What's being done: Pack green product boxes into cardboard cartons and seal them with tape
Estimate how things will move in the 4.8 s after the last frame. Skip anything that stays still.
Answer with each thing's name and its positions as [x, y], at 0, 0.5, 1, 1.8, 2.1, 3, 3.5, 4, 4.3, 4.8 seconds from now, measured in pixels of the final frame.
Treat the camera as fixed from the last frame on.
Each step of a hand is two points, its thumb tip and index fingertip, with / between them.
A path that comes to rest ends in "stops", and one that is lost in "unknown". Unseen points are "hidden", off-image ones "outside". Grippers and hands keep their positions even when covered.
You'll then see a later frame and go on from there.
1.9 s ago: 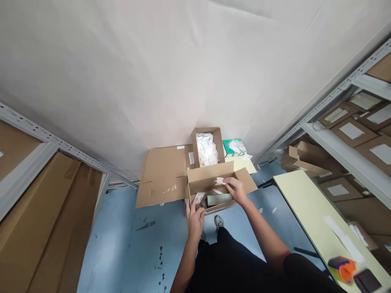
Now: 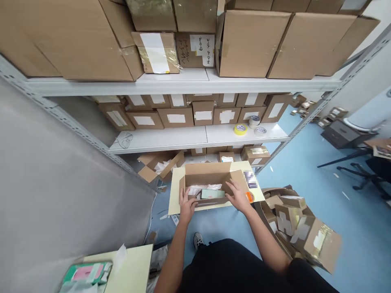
brown cardboard carton: [211, 186] [203, 188] [206, 188] [205, 181] [206, 181] [207, 183] [204, 183] [204, 183] stops
orange and blue tape dispenser: [249, 197] [249, 197] [249, 197] [249, 197] [249, 197] [249, 197] [244, 191] [243, 191] [243, 186] [220, 179]
left hand: [195, 201]/[196, 203] [179, 196]/[169, 189] [193, 213]/[189, 191] [189, 192]/[185, 187] [190, 188]/[176, 180] [213, 190]/[206, 181] [212, 189]/[203, 179] [212, 189]/[203, 179] [213, 190]/[204, 180] [214, 190]/[205, 181]

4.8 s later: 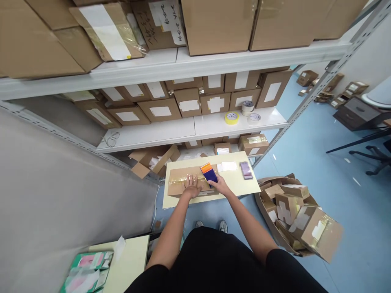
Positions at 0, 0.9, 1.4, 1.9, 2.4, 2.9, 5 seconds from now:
orange and blue tape dispenser: [209, 173] [211, 180] [212, 183] [213, 184] [211, 185] [208, 181] [198, 179]
left hand: [203, 186]/[195, 176] [202, 185]/[195, 175] [199, 177]/[199, 173] [210, 179]/[210, 181] [211, 173]/[208, 178] [202, 170]/[204, 172] [166, 182]/[168, 184]
right hand: [208, 181]/[209, 177] [210, 191]/[209, 183] [210, 193]/[209, 187] [210, 193]/[211, 188] [210, 193]/[210, 188] [207, 188]/[207, 179] [195, 178]/[204, 176]

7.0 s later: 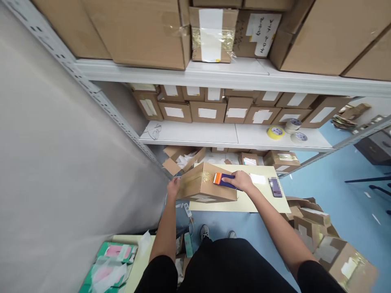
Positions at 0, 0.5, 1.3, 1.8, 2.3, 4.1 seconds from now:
brown cardboard carton: [206, 183] [198, 187] [251, 188] [254, 188] [232, 181] [225, 180]
orange and blue tape dispenser: [224, 179] [199, 180] [248, 181] [286, 192] [250, 181] [239, 176]
left hand: [180, 176]/[180, 179] [185, 174]/[184, 172] [235, 174]/[234, 174] [237, 173]/[234, 172] [206, 171]/[203, 171] [202, 169]/[198, 168]
right hand: [222, 178]/[231, 182] [195, 180]/[206, 177] [250, 181]/[259, 178] [289, 192]/[299, 193] [252, 180]/[259, 187] [243, 174]/[251, 180]

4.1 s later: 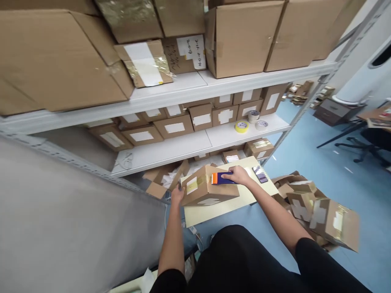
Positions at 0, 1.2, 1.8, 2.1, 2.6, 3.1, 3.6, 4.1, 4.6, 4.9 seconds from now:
orange and blue tape dispenser: [221, 177] [241, 175] [244, 180] [247, 183] [249, 187] stops
left hand: [186, 183]/[183, 183] [198, 180]/[199, 180] [195, 180]/[196, 180] [195, 179]/[196, 180] [195, 179]/[196, 181] [197, 180]/[197, 181] [194, 192]/[187, 184] [200, 205]/[200, 201] [215, 180]/[210, 171] [231, 173]/[231, 167]
right hand: [221, 175]/[230, 177] [240, 173]/[247, 171] [239, 181]/[242, 180] [248, 187]/[248, 186] [242, 178]/[239, 176] [232, 176]/[234, 177] [231, 178]/[230, 181] [228, 196]/[226, 199] [234, 176]/[235, 170] [241, 171]/[241, 167]

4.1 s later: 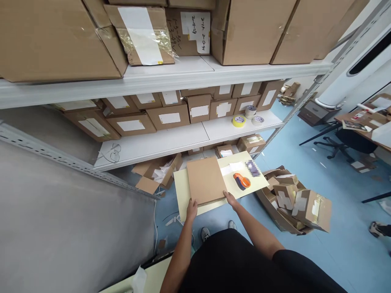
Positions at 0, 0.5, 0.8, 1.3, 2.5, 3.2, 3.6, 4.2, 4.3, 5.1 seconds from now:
white adhesive label: [225, 170] [225, 170] [225, 170] [229, 167] [224, 157] [231, 153] [240, 155] [242, 160] stops
left hand: [196, 199]/[195, 196] [212, 174]/[207, 165] [226, 167]/[226, 161] [228, 167]/[227, 165] [227, 151]/[223, 155] [233, 148]/[226, 151] [243, 156]/[238, 154] [246, 159]/[245, 158] [245, 159]/[244, 158] [242, 157]/[240, 159]
right hand: [224, 189]/[222, 192] [230, 170]/[231, 164] [236, 165]/[236, 162] [233, 171]/[231, 167] [240, 157]/[235, 153] [246, 158]/[244, 161] [250, 155]/[247, 159] [247, 156]/[244, 161] [246, 157]/[243, 161] [246, 160]/[245, 162]

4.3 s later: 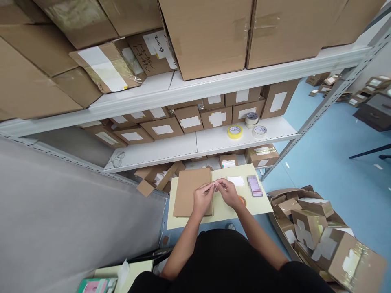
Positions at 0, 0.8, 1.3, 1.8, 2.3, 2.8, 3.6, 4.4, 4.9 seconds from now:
white adhesive label: [214, 185] [214, 184] [221, 185] [204, 181] [164, 187] [145, 201] [193, 189] [198, 195] [197, 195]
white label backing paper: hidden hidden [227, 178] [215, 184] [174, 181] hidden hidden hidden hidden
left hand: [214, 186]/[217, 184] [213, 183]/[215, 183] [219, 183]/[220, 191] [192, 178]/[195, 181] [145, 190]/[150, 190] [125, 206]/[132, 205] [177, 194]/[176, 197] [189, 199]/[188, 201] [189, 200]/[187, 199]
right hand: [215, 183]/[214, 187] [219, 186]/[218, 188] [226, 185]/[228, 187] [222, 181]/[225, 185] [173, 181]/[178, 181] [151, 178]/[155, 178] [181, 193]/[184, 196] [199, 198]/[201, 193] [199, 198]/[202, 195]

